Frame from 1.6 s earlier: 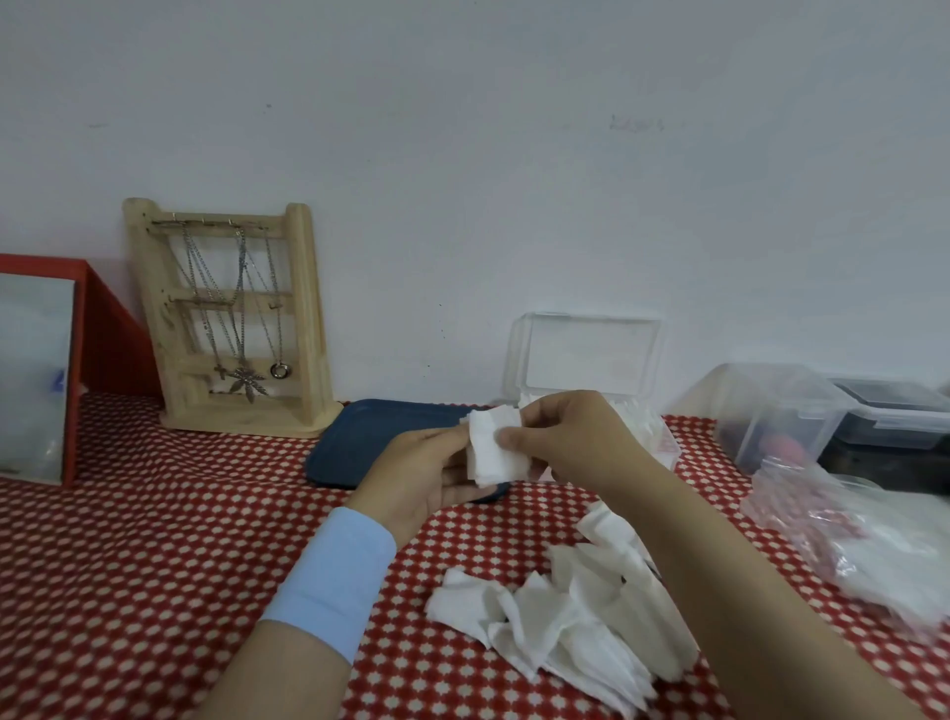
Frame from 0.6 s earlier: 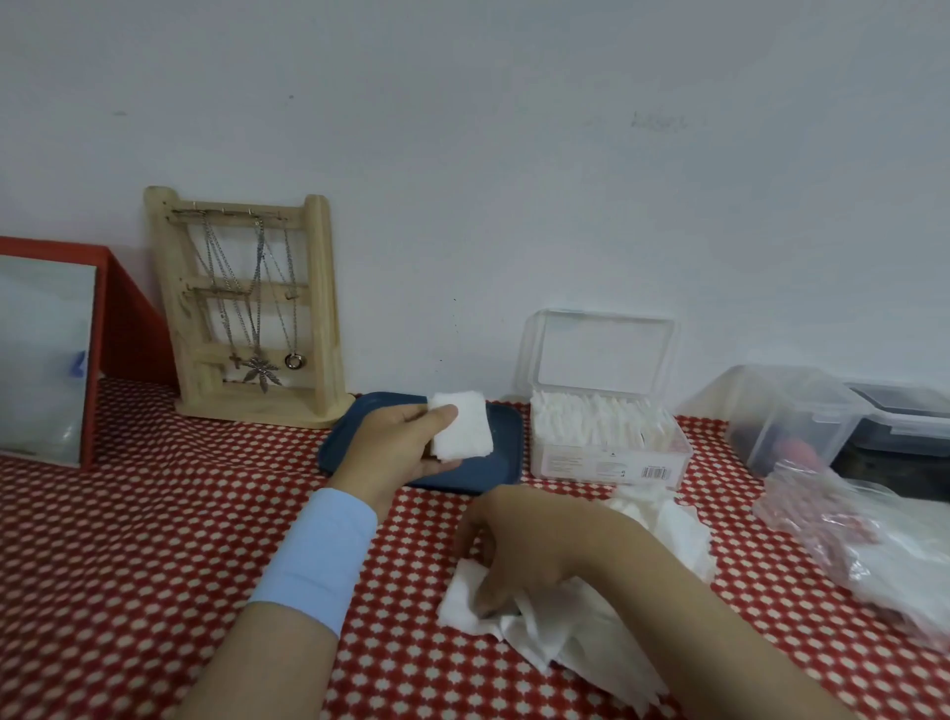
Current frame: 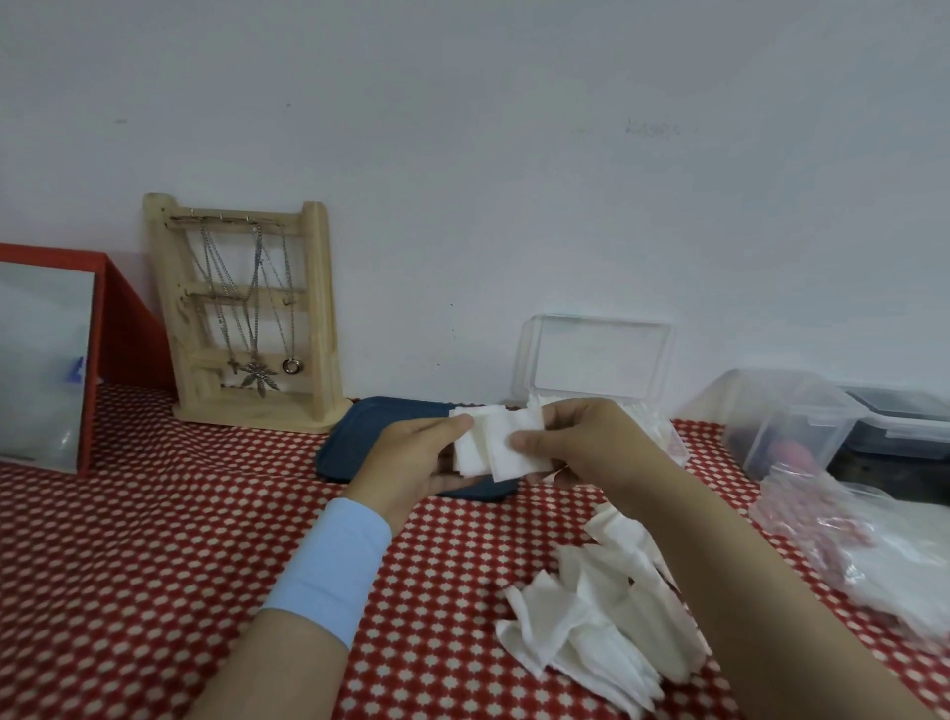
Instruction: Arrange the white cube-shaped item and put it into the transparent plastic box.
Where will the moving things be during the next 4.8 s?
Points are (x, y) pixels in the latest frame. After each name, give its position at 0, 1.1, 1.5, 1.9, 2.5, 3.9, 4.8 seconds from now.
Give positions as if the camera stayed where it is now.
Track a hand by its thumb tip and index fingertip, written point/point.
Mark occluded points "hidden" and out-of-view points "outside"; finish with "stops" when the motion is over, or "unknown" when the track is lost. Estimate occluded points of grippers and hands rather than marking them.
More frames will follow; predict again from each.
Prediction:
stack of white cotton pads: (473, 441) (479, 439) (484, 444) (486, 459) (511, 457) (628, 397) (595, 433)
white cotton pad: (543, 613) (544, 619) (518, 522) (524, 458) hidden hidden hidden
left hand: (469, 421)/(475, 425) (478, 461)/(470, 427) (476, 434)/(486, 432) (494, 443)/(501, 448) (495, 436)/(508, 444) (598, 414)/(603, 416) (571, 432)/(581, 416)
right hand: (511, 443)/(515, 439) (536, 610)/(508, 576) (509, 493)/(511, 490) (525, 444)/(519, 427) (513, 444)/(516, 403) (633, 401)/(634, 402) (590, 432)/(605, 434)

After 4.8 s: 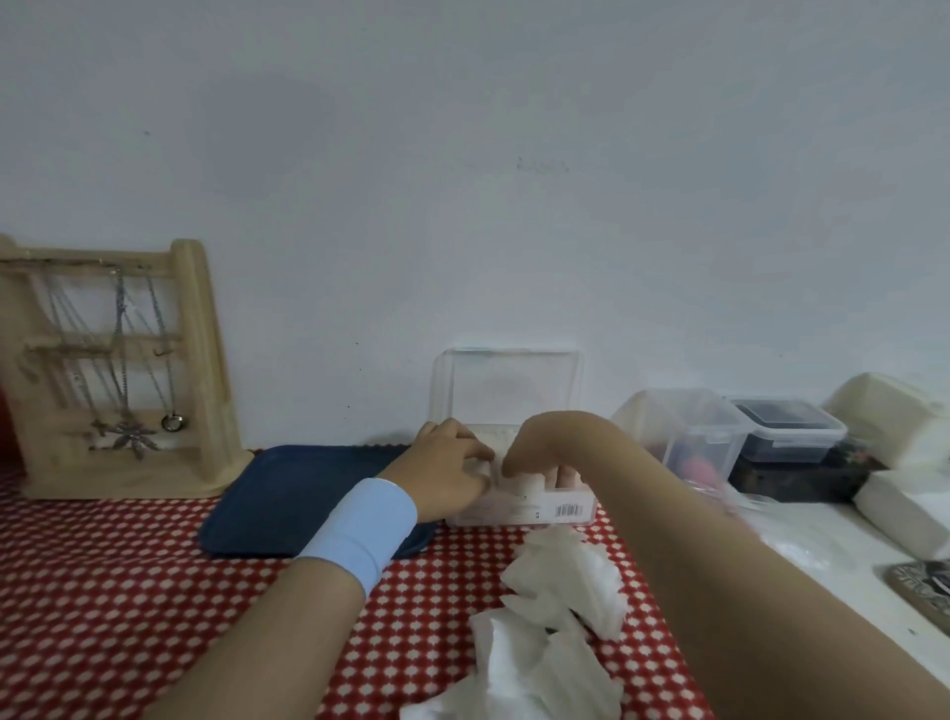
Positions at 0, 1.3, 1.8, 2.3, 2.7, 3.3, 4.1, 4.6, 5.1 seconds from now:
pile of loose white cotton pads: (542, 635) (566, 673) (526, 642) (508, 707) stops
stack of white cotton pads: hidden hidden hidden (494, 557) (480, 535) (453, 523) (462, 541) (463, 542) (467, 556)
left hand: (487, 471)/(499, 451) outside/(554, 591) (478, 653)/(516, 540) (465, 516)/(494, 533) (462, 537)/(475, 528) (419, 518)/(436, 522) (434, 526)/(457, 531) (438, 525)/(458, 529) (467, 572)/(472, 544)
right hand: (506, 470)/(524, 468) (550, 595)/(520, 540) (570, 570)/(513, 510) (500, 538)/(493, 529) (473, 522)/(475, 517) (494, 500)/(519, 506) (465, 523)/(481, 527) (465, 523)/(490, 536) (466, 536)/(470, 495)

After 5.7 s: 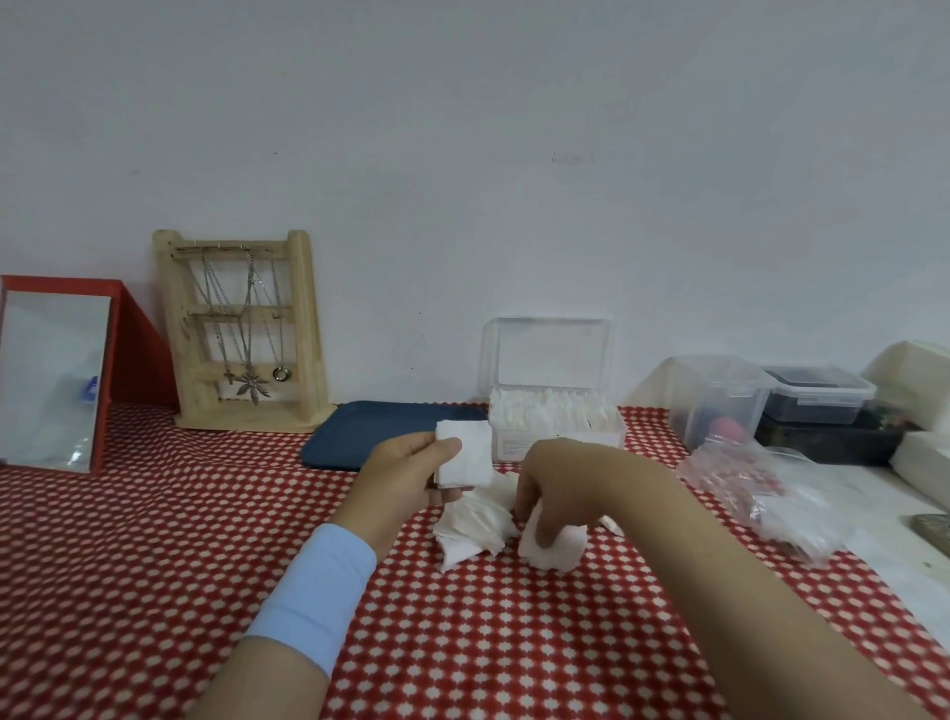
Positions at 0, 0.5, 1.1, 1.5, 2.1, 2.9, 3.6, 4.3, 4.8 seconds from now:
stack of white cotton pads: (465, 453) (468, 453) (454, 437) (482, 445) (476, 437) (445, 432) (461, 443) (449, 439) (471, 447)
white cotton pad: (552, 543) (500, 456) (501, 424) (492, 434) (500, 400) hidden hidden hidden hidden
white cotton pad: (548, 492) (548, 492) (548, 492) (548, 492) (548, 492) (548, 492) (548, 498) (492, 438) (488, 437)
left hand: (454, 442)/(464, 442) (471, 432)/(484, 445) (445, 426)/(456, 429) (461, 422)/(476, 432) (470, 451)/(481, 435) (450, 447)/(448, 428) (456, 442)/(461, 434) (448, 431)/(458, 431) (461, 432)/(474, 435)
right hand: (533, 537)/(510, 515) (497, 455)/(483, 420) (502, 414)/(509, 417) (490, 424)/(494, 427) (495, 383)/(524, 404) (516, 426)/(506, 422) (552, 509)/(536, 490) (485, 441)/(477, 438) (480, 436)/(488, 438)

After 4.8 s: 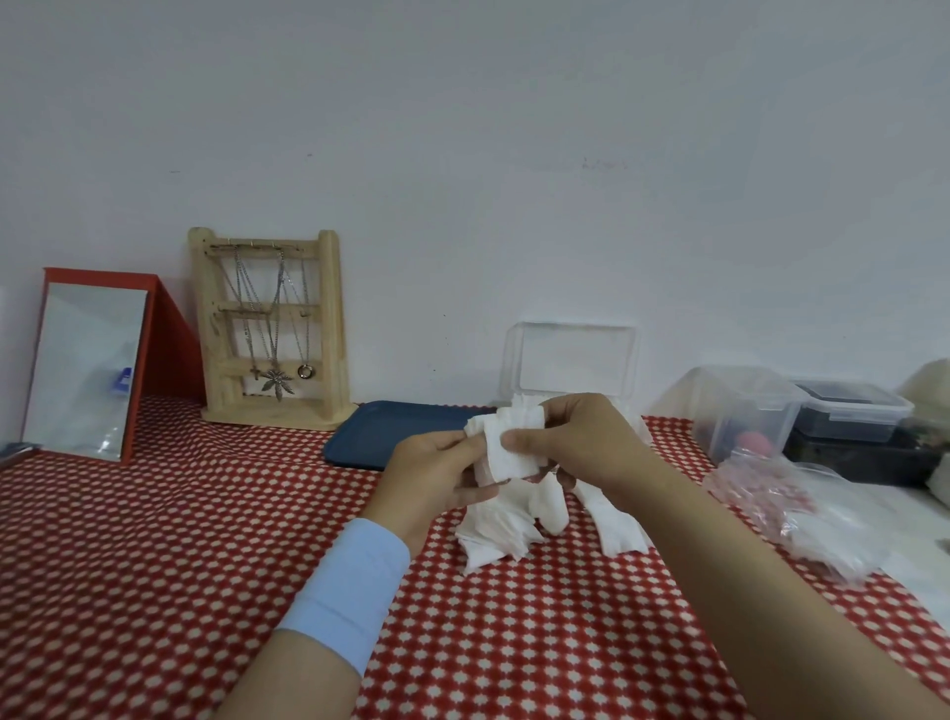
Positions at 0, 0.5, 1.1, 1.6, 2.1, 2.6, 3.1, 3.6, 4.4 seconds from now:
stack of white cotton pads: (497, 450) (503, 448) (505, 440) (506, 448) (546, 421) (600, 403) (583, 417) (564, 429) (567, 416)
left hand: (487, 435)/(500, 438) (494, 439)/(501, 444) (485, 433)/(499, 441) (506, 454)/(510, 440) (519, 436)/(500, 406) (577, 412)/(573, 423) (569, 421)/(574, 411) (554, 441)/(558, 397) (569, 431)/(559, 387)
right hand: (507, 439)/(515, 442) (504, 416)/(523, 442) (502, 411)/(513, 423) (499, 424)/(513, 398) (553, 416)/(551, 419) (599, 391)/(607, 398) (594, 427)/(613, 411) (581, 416)/(582, 433) (587, 447)/(581, 432)

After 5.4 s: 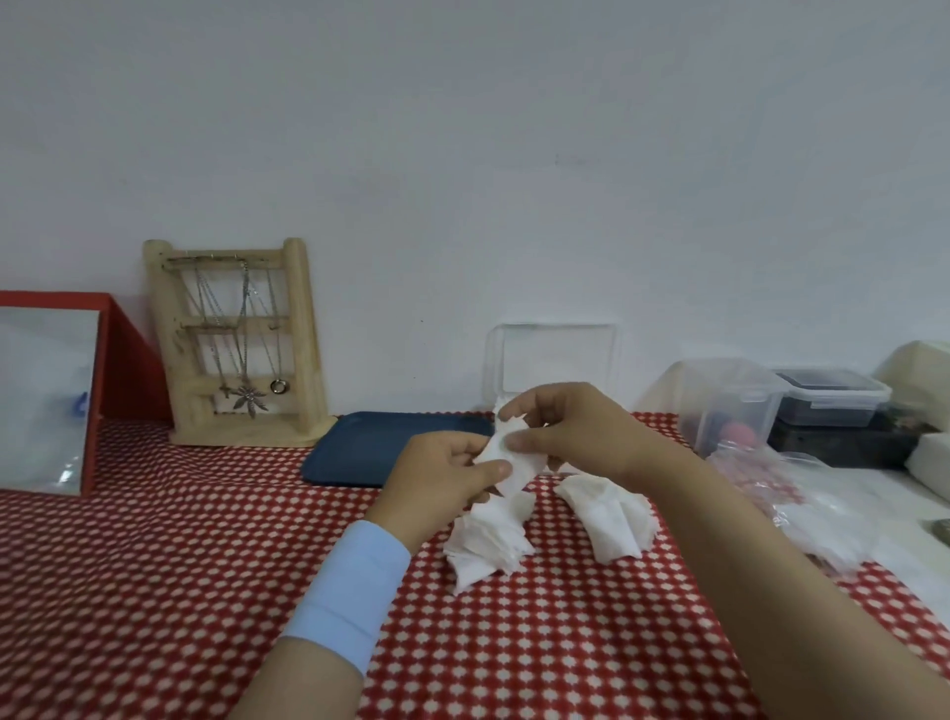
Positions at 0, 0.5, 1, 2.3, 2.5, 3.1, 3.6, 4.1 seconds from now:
white cotton pads: (511, 454) (457, 447) (447, 450) (465, 442) (461, 433) (485, 443) (484, 451) (461, 454)
white cotton pad: (509, 508) (509, 508) (505, 490) (497, 458) (497, 452) hidden hidden hidden
left hand: (505, 465)/(509, 453) (446, 440)/(453, 442) (438, 442)/(447, 440) (481, 441)/(482, 436) (474, 438)/(476, 429) (471, 435)/(490, 435) (480, 457)/(487, 443) (455, 443)/(460, 443)
right hand: (507, 440)/(499, 426) (501, 441)/(497, 440) (502, 505)/(514, 495) (480, 447)/(475, 407) (478, 444)/(488, 440) (478, 434)/(489, 431) (489, 428)/(493, 405) (522, 522)/(526, 510)

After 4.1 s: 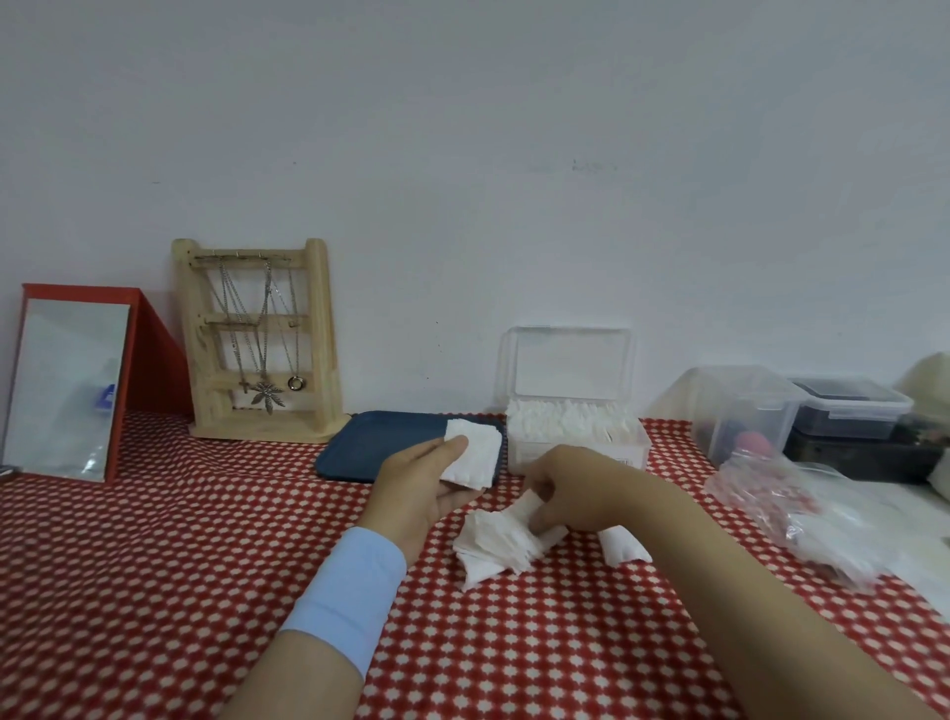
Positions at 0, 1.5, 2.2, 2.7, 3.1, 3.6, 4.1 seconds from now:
white cotton pads: (472, 453) (491, 451) (486, 441) (492, 438) (461, 445) stops
white cotton pad: (534, 517) (495, 442) (483, 435) hidden hidden hidden hidden
white cotton pad: hidden hidden hidden hidden (505, 535) (512, 528) (517, 444)
left hand: (467, 442)/(471, 441) (479, 435)/(495, 437) (477, 432)/(498, 430) (464, 414)/(494, 429) (459, 448)/(459, 437) (461, 445)/(462, 437) (460, 438)/(464, 437)
right hand: (531, 522)/(535, 510) (504, 424)/(495, 431) (495, 411)/(495, 420) (500, 412)/(502, 413) (507, 468)/(503, 447) (514, 520)/(515, 505) (521, 445)/(519, 435)

